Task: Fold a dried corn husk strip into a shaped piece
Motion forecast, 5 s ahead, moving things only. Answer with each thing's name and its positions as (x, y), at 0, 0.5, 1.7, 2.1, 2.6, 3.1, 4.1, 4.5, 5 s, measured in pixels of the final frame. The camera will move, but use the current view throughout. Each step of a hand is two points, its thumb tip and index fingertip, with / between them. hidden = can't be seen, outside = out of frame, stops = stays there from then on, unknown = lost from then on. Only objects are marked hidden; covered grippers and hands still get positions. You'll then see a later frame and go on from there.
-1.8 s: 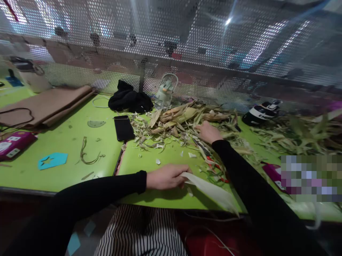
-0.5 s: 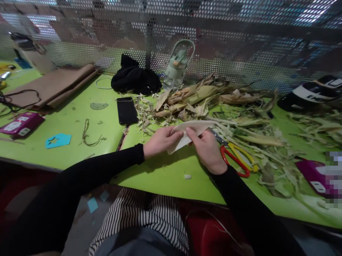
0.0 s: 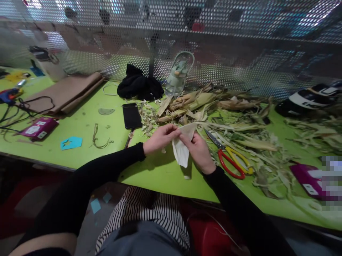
pale dried corn husk: (183, 144) (183, 143) (191, 142) (180, 134) (189, 134) (181, 137) (179, 139) (180, 143) (179, 140)
left hand: (182, 131)/(179, 135) (183, 136)/(178, 138) (173, 136)/(180, 139) (179, 134)/(179, 119) (178, 145)/(187, 121) (177, 141)/(184, 125) (180, 140)/(173, 120) (180, 142)/(175, 123) (178, 134)/(177, 136)
right hand: (180, 134)/(179, 133) (187, 131)/(181, 135) (185, 138)/(192, 134) (179, 141)/(182, 135) (185, 135)/(187, 128) (179, 142)/(184, 125) (179, 140)/(185, 128) (178, 140)/(180, 130) (182, 138)/(180, 137)

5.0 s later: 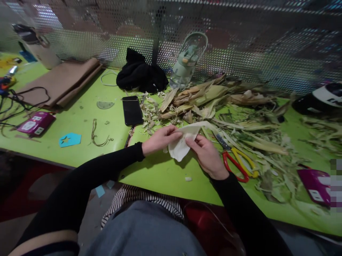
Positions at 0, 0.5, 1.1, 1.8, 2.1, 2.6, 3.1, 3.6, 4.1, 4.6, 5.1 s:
pale dried corn husk: (183, 139) (196, 135) (183, 142) (183, 139) (182, 140) (185, 138) (188, 138) (189, 137) (192, 139) stops
left hand: (182, 134)/(180, 135) (181, 130)/(180, 133) (183, 132)/(177, 141) (184, 135)/(180, 141) (186, 134)/(180, 137) (184, 133)/(181, 140) (185, 135)/(188, 139) (186, 136)/(188, 141) (184, 138)/(185, 142) (183, 136)/(184, 141) (182, 134)/(183, 140)

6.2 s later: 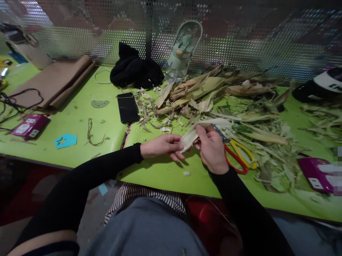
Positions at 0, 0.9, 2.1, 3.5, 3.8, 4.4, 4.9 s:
pale dried corn husk: (190, 136) (188, 126) (185, 120) (181, 137) (185, 135) (183, 139) (182, 135)
left hand: (185, 148)/(188, 148) (179, 131)/(184, 133) (178, 131)/(183, 133) (177, 128)/(178, 136) (181, 132)/(182, 139) (183, 137)/(180, 140) (181, 135)/(178, 139)
right hand: (195, 125)/(190, 128) (188, 128)/(189, 129) (186, 131)/(188, 134) (181, 136)/(184, 138) (179, 137)/(183, 140) (181, 136)/(181, 133) (179, 136)/(180, 134)

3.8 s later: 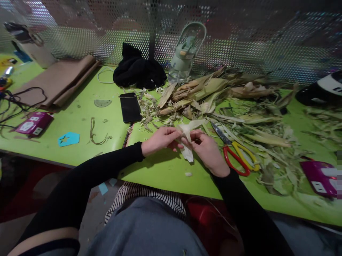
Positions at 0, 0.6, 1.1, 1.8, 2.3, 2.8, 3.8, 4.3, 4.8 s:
pale dried corn husk: (187, 136) (185, 139) (185, 136) (185, 139) (179, 141) (180, 145) (180, 141) (180, 142) (181, 138)
left hand: (183, 133)/(184, 139) (185, 138)/(182, 141) (183, 136)/(180, 140) (181, 139)/(179, 142) (182, 143)/(176, 141) (183, 144)/(176, 143) (179, 136)/(177, 138) stops
right hand: (181, 137)/(185, 141) (183, 137)/(183, 134) (181, 137)/(182, 135) (179, 138)/(184, 144) (177, 139)/(181, 140) (176, 144)/(177, 141) (179, 138)/(182, 138) (180, 139)/(183, 138) (182, 135)/(179, 134)

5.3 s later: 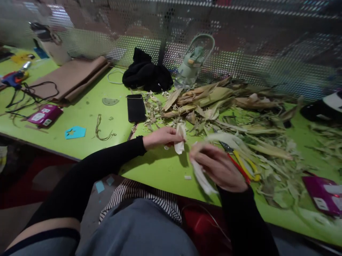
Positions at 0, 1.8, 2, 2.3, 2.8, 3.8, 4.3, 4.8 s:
right hand: (185, 149)/(183, 150) (185, 140)/(185, 137) unknown

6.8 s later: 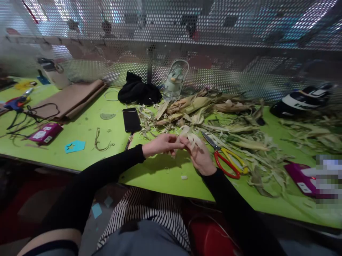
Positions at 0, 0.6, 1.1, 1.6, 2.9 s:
pale dried corn husk: (190, 137) (188, 140) (179, 138) (172, 141) (168, 129)
left hand: (186, 145)/(183, 147) (185, 149)/(185, 157) (173, 143)/(170, 150) (167, 140)/(165, 145) (175, 134)/(181, 138)

